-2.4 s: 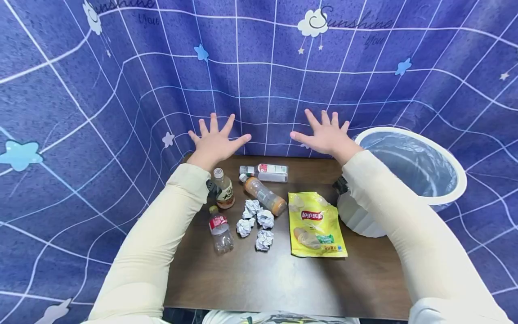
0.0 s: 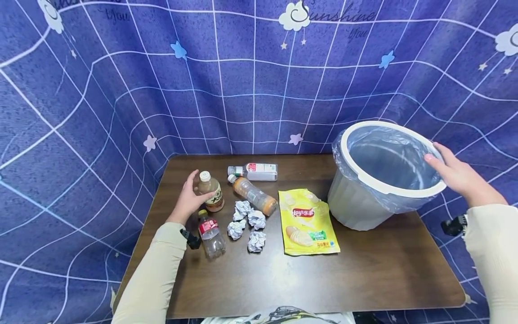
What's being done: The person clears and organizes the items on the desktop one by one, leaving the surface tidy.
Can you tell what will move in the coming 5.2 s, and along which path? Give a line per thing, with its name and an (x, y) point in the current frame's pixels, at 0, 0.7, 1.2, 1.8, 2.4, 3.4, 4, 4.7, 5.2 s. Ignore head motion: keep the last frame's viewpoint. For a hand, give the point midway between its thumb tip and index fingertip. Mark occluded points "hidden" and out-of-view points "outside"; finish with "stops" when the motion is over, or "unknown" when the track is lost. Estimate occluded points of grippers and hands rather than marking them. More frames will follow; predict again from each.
brown tea bottle with white cap: (211, 193) (211, 192) (211, 183) (219, 167) (229, 155) (257, 136) (285, 120) (326, 115) (350, 118)
left hand: (200, 181) (205, 185) (205, 174) (210, 158) (220, 145) (246, 124) (272, 108) (314, 103) (339, 106)

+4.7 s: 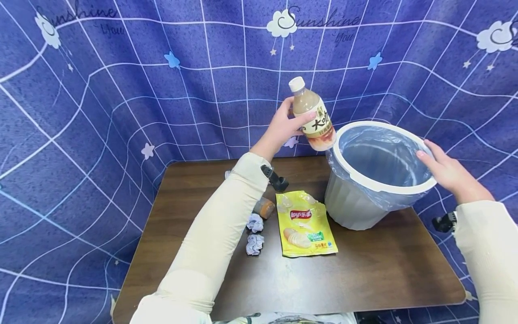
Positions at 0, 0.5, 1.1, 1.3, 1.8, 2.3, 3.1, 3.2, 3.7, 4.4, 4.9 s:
brown tea bottle with white cap: (313, 116) (336, 118) (352, 143) hidden hidden hidden hidden hidden hidden hidden hidden
left hand: (303, 106) (327, 108) (340, 123) (335, 121) (310, 135) (290, 162) (282, 194) (282, 196) (282, 206) (281, 212) (281, 204)

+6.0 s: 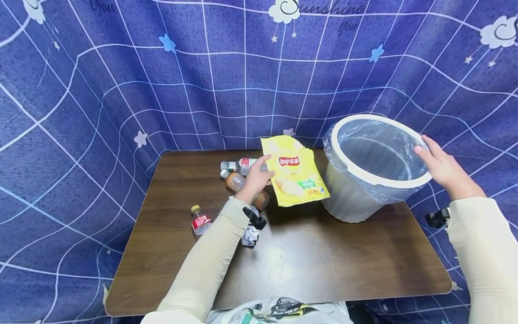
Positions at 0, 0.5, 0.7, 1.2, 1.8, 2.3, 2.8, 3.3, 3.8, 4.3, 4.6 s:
yellow Lay's chip bag: (293, 171) (289, 159) (286, 154) (282, 137) (278, 118) (296, 107) (330, 106) (361, 102) (375, 107) (364, 158) (364, 158)
left hand: (267, 163) (262, 152) (259, 147) (254, 133) (249, 115) (265, 103) (298, 103) (327, 105) (345, 111) (339, 109) (319, 109)

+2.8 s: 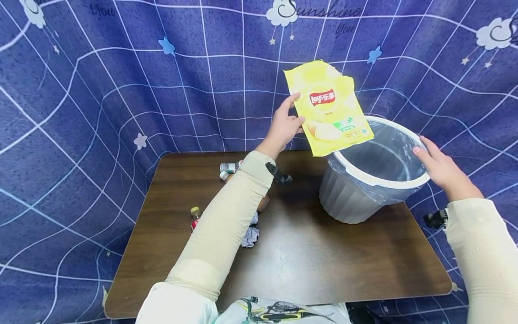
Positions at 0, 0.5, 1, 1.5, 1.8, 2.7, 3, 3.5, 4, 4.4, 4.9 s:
yellow Lay's chip bag: (328, 107) (358, 103) (373, 108) (363, 159) stops
clear bottle with red label and yellow cap: (195, 220) (195, 220) (195, 220) (195, 220) (195, 220) (195, 220) (195, 220) (195, 220) (195, 220) (209, 233) (206, 225)
left hand: (296, 105) (325, 106) (343, 112) (337, 110) (317, 111) (229, 133) (202, 153) (184, 185) (189, 205) (199, 215) (196, 205)

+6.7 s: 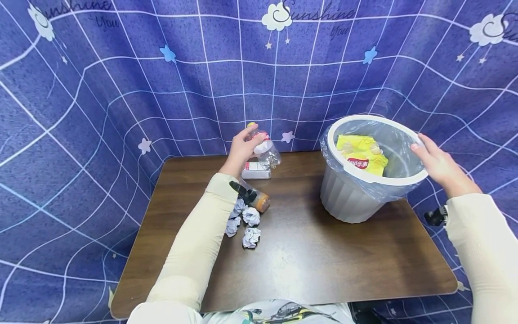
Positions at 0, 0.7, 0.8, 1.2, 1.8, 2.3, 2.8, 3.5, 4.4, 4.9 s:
clear bottle with red label and yellow cap: (265, 148) (301, 129) (306, 127) (327, 122) (354, 157) hidden hidden hidden hidden hidden
left hand: (256, 130) (290, 110) (296, 108) (316, 101) (338, 102) (300, 109) (257, 128) (229, 161) (231, 179) (230, 176)

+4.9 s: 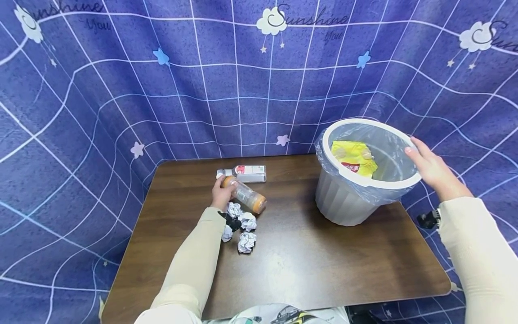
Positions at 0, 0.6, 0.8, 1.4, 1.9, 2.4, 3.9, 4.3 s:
orange and clear bottle with white cap: (244, 193) (246, 181) (248, 175) (255, 152) (270, 136) (295, 121) (345, 156) (345, 156)
left hand: (225, 180) (227, 166) (228, 160) (234, 136) (248, 118) (273, 101) (278, 118) (250, 132)

